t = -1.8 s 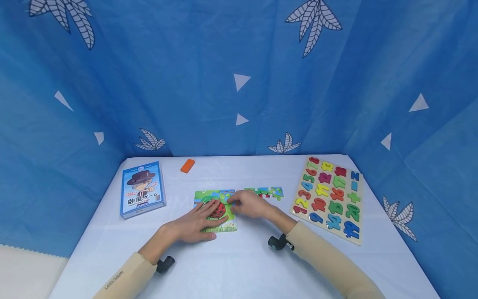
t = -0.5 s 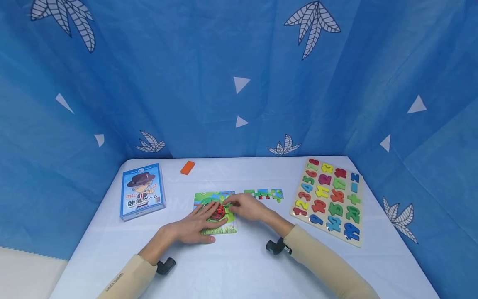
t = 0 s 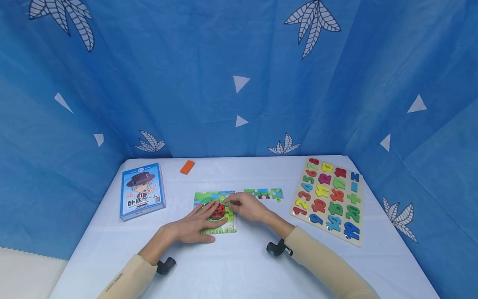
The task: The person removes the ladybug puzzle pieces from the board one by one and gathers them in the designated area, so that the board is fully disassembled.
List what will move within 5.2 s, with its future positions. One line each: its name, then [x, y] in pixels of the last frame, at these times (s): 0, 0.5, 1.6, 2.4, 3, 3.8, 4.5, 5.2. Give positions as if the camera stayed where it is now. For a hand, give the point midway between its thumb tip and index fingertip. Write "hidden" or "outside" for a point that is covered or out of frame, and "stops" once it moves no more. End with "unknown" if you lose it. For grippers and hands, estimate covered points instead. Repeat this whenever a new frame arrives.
red and light green puzzle piece: [229, 208] [244, 205] [277, 208] stops
right hand: [225, 207] [243, 201] [279, 205] [281, 204] [280, 204] [281, 202] [270, 201] [236, 208]

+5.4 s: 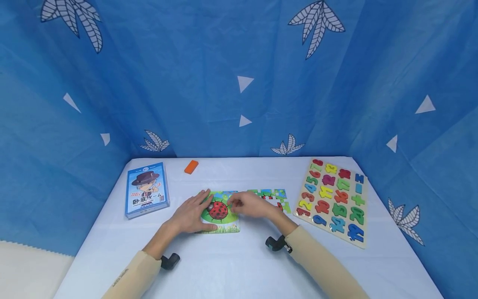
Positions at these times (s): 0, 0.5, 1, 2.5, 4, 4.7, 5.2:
red black-spotted puzzle piece: [218, 207] [218, 207] [217, 207] [217, 206] [246, 208] [266, 209] [269, 208]
right hand: [229, 210] [217, 210] [216, 208] [216, 204] [246, 200] [263, 200] [267, 201]

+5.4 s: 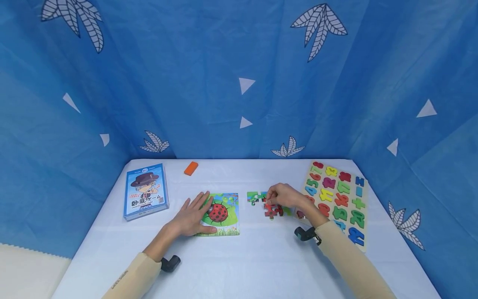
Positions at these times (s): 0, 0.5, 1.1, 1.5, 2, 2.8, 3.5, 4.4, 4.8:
right hand: [268, 203] [270, 202] [269, 204] [267, 205] [268, 204] [268, 203] [239, 210] [206, 212] [205, 208]

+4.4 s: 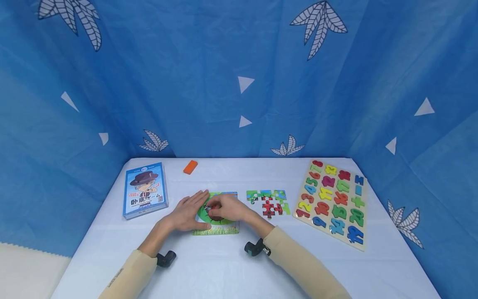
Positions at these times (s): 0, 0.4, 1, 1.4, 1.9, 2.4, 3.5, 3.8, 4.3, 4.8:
green ladybug-head puzzle piece: [204, 208] [204, 208] [203, 209] [204, 209] [211, 204] [232, 202] [253, 207] stops
right hand: [205, 211] [204, 207] [203, 211] [204, 212] [214, 205] [235, 201] [253, 206] stops

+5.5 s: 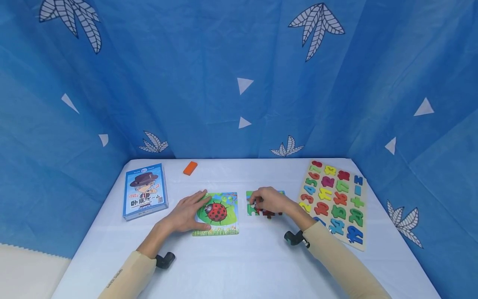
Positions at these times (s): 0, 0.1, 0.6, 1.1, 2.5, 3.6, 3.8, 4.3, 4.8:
green grass corner puzzle piece: [231, 227] [231, 227] [231, 227] [231, 227] [231, 227] [231, 225] [231, 224] [252, 218] [276, 217]
left hand: [209, 213] [210, 214] [214, 218] [215, 226] [215, 228] unknown
right hand: [253, 208] [252, 207] [245, 212] [233, 223] [224, 219] [224, 220] [226, 218] [250, 212] [275, 211]

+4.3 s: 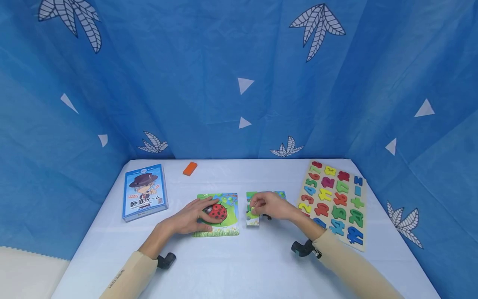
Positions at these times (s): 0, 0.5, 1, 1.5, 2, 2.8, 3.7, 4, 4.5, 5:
green grass corner puzzle piece: [252, 218] [276, 218] [286, 222] stops
right hand: [251, 213] [276, 212] [285, 216] [285, 218] [284, 218] [283, 219] [274, 217] [254, 219] [223, 222] [218, 223]

